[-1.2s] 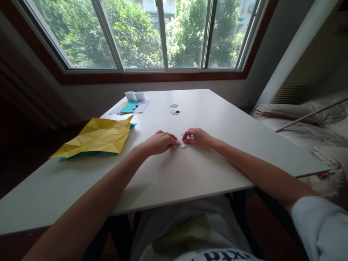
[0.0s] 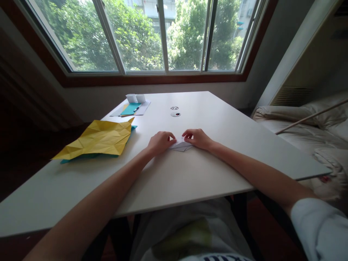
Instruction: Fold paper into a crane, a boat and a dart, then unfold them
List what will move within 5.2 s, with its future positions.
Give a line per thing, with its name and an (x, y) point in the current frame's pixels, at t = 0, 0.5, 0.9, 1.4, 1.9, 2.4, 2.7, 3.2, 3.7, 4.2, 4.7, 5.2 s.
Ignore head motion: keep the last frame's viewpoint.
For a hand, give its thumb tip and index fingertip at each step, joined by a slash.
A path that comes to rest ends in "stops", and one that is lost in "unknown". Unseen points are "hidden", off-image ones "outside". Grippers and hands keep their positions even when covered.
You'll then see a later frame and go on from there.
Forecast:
left hand: (176, 140)/(175, 140) (175, 140)/(176, 139) (175, 141)/(175, 142) (172, 141)/(177, 144) (174, 143)/(181, 143) (173, 143)/(174, 146) (170, 143)/(170, 147) (167, 137)/(167, 140) (182, 145)/(174, 143) (179, 145)/(174, 141) (179, 146)/(175, 140) (175, 145)/(173, 143)
right hand: (186, 139)/(182, 137) (185, 140)/(183, 137) (186, 140)/(185, 139) (186, 140)/(184, 142) (188, 140)/(182, 142) (189, 140)/(186, 142) (189, 141)/(186, 142) (189, 140)/(186, 141) (185, 139)/(189, 141) (185, 142)/(185, 139) (186, 143)/(184, 140) (186, 140)/(181, 139)

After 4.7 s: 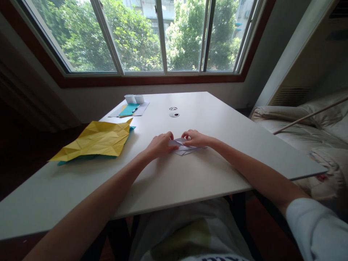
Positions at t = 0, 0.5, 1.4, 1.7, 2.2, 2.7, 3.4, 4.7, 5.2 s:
white folded origami paper: (182, 146) (178, 142) (175, 142) (176, 143) (179, 141) (178, 142) (179, 139) (177, 141) (175, 141)
left hand: (177, 147)/(173, 140) (173, 146)/(171, 144) (160, 144)/(172, 139) (165, 142)/(175, 139) (171, 147)/(178, 144) (169, 148)/(171, 145) (174, 142)/(173, 143) (163, 145)/(173, 146) (159, 148)/(167, 147)

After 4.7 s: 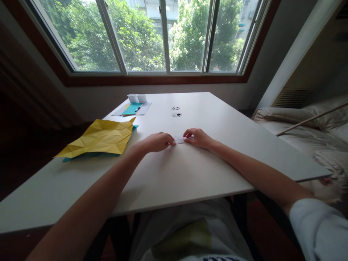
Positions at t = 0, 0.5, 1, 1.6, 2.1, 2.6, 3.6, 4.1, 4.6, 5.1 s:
white folded origami paper: (180, 140) (178, 140) (178, 143) (181, 143) (181, 142) (181, 144) (181, 138) (181, 140) (185, 145) (185, 145)
left hand: (167, 144)/(176, 146) (163, 147)/(171, 147) (174, 138)/(174, 139) (176, 140)/(178, 138) (175, 140)/(177, 139) (170, 142)/(178, 144) (171, 142)/(176, 141) (177, 143)/(180, 140) (183, 145)/(185, 147) (178, 146)/(183, 145)
right hand: (185, 141)/(184, 138) (188, 140)/(184, 138) (187, 143)/(184, 143) (186, 141)/(183, 137) (187, 140)/(185, 138) (189, 140)/(183, 143) (197, 137)/(187, 140) (190, 140)/(182, 139) (187, 141)/(186, 142) (188, 142)/(186, 143)

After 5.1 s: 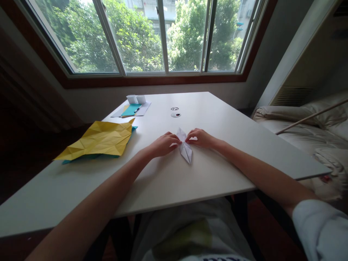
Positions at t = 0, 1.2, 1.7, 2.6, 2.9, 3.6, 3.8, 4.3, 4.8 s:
left hand: (177, 146)/(182, 145) (178, 148)/(185, 147) (179, 146)/(184, 145) (180, 145)/(182, 146) (180, 144)/(181, 146) (180, 138)/(182, 138) (176, 139)/(181, 140) (177, 142)/(185, 139) (185, 150)/(187, 140)
right hand: (187, 142)/(186, 143) (190, 144)/(184, 142) (190, 145)/(183, 141) (190, 146)/(188, 144) (189, 146)/(188, 144) (189, 137)/(185, 137) (189, 138)/(186, 139) (193, 139)/(186, 140) (186, 153)/(185, 139)

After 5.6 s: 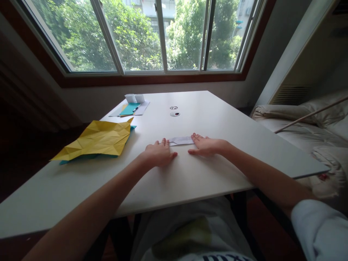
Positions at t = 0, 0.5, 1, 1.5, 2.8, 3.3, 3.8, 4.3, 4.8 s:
left hand: (177, 152)/(169, 142) (171, 146)/(173, 143) (171, 138)/(170, 141) (174, 140)/(175, 139) (173, 143)/(176, 144) (174, 141)/(176, 143) (175, 142)/(178, 143) (174, 136)/(176, 135) (175, 138)/(176, 139)
right hand: (187, 152)/(190, 138) (192, 143)/(190, 143) (194, 132)/(188, 129) (193, 136)/(189, 136) (190, 140)/(187, 141) (185, 139)/(182, 137) stops

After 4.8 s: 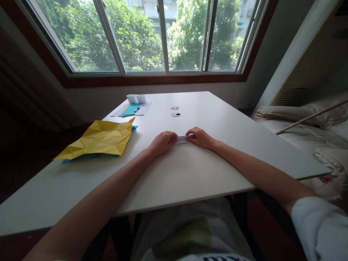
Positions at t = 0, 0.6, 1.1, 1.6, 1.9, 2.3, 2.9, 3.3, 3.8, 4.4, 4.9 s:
white folded origami paper: (182, 138) (182, 139) (182, 138) (184, 142) (187, 147) (187, 145) (185, 146) (185, 147) (185, 146) (185, 146) (185, 149)
left hand: (177, 138)/(178, 139) (177, 137)/(178, 140) (177, 137)/(177, 138) (178, 139)/(179, 140) (184, 143)/(183, 140) (184, 143)/(183, 138) (182, 141)/(182, 141) (182, 138)/(181, 141) (184, 147)/(183, 141) (188, 160)/(184, 139) (183, 147)/(182, 143)
right hand: (187, 139)/(185, 137) (187, 139)/(185, 138) (188, 139)/(185, 138) (187, 142)/(186, 142) (184, 140)/(187, 143) (189, 139)/(188, 142) (187, 140)/(185, 140) (186, 139)/(185, 139) (187, 149)/(184, 140) (193, 161)/(184, 139) (190, 155)/(186, 143)

